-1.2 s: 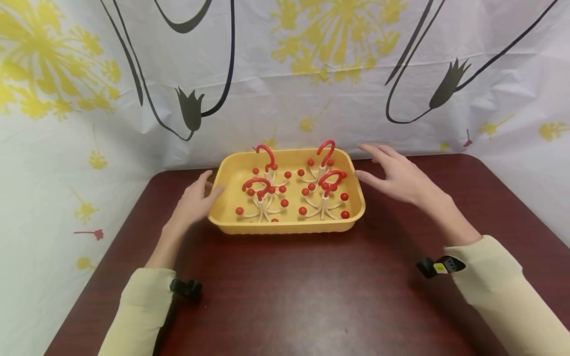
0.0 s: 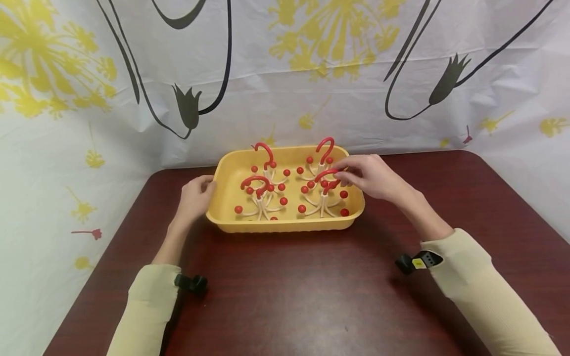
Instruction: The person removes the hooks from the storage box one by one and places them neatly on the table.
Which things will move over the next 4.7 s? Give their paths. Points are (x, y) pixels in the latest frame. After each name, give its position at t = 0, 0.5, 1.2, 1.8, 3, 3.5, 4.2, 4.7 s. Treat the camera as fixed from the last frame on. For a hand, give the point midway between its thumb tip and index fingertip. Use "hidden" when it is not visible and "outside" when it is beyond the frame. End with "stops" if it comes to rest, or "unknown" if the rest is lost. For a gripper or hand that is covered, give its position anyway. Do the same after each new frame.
red and cream multi-prong hook: (324, 196) (327, 193) (342, 174) (370, 162) (388, 160) stops
right hand: (339, 177) (343, 168) (364, 148) (396, 133) (410, 135) (407, 139) (410, 132) (404, 127)

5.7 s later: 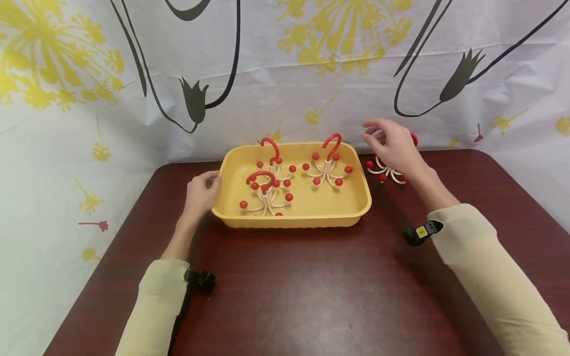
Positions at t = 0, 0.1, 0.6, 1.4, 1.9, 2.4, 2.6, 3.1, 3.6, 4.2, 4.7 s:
red and cream multi-prong hook: (328, 162) (328, 162) (328, 162) (328, 162) (331, 155) (337, 149) (342, 146) (370, 139) (402, 129) (438, 123) (456, 131)
right hand: (368, 131) (363, 133) (346, 137) (344, 141) (348, 133) (356, 124) (362, 120) (395, 107) (435, 91) (479, 83) (495, 95)

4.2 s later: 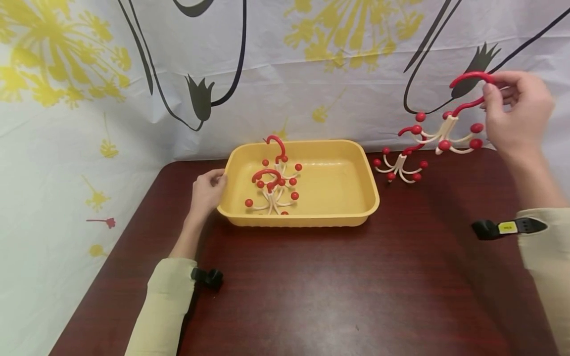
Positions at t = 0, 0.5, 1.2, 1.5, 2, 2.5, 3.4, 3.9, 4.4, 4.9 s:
red and cream multi-prong hook: (451, 121) (470, 129) (464, 153) (464, 156) stops
right hand: (495, 78) (511, 90) (498, 122) (497, 129) (500, 135) (501, 135) (484, 117) (451, 115) (410, 120) (368, 133)

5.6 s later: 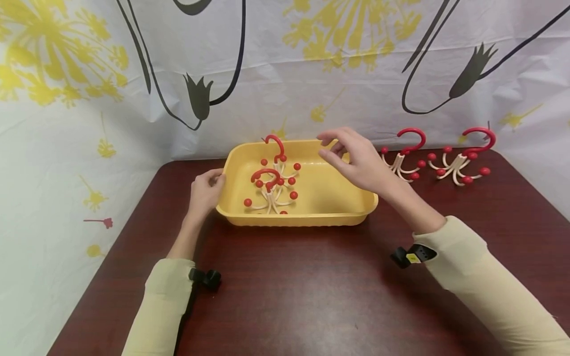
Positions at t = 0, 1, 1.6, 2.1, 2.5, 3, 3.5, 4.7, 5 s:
red and cream multi-prong hook: (269, 192) (269, 192) (270, 192) (270, 189) (273, 183) (290, 180) (319, 178) (404, 172) (411, 177)
right hand: (325, 147) (279, 167) (275, 178) (275, 173) (283, 162) (300, 152) (334, 147) (429, 139) (437, 146)

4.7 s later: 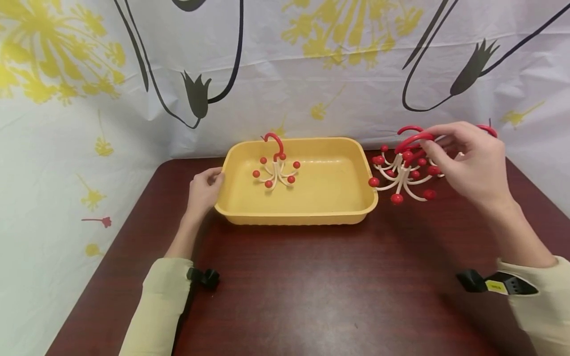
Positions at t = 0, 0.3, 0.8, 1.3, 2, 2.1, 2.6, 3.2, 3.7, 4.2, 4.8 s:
red and cream multi-prong hook: (404, 171) (411, 176) (413, 183) (407, 189) stops
right hand: (430, 137) (438, 144) (436, 158) (428, 167) (432, 167) (433, 167) (435, 161) (427, 148) (403, 145) (373, 142) (338, 141)

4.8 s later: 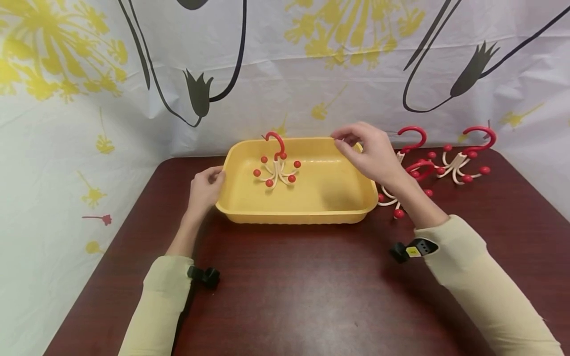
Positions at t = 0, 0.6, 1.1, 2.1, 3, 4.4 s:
red and cream multi-prong hook: (279, 159) (279, 159) (279, 159) (278, 163) (288, 158) (371, 132)
right hand: (340, 140) (305, 147) (292, 146) (286, 148) (299, 138) (403, 100)

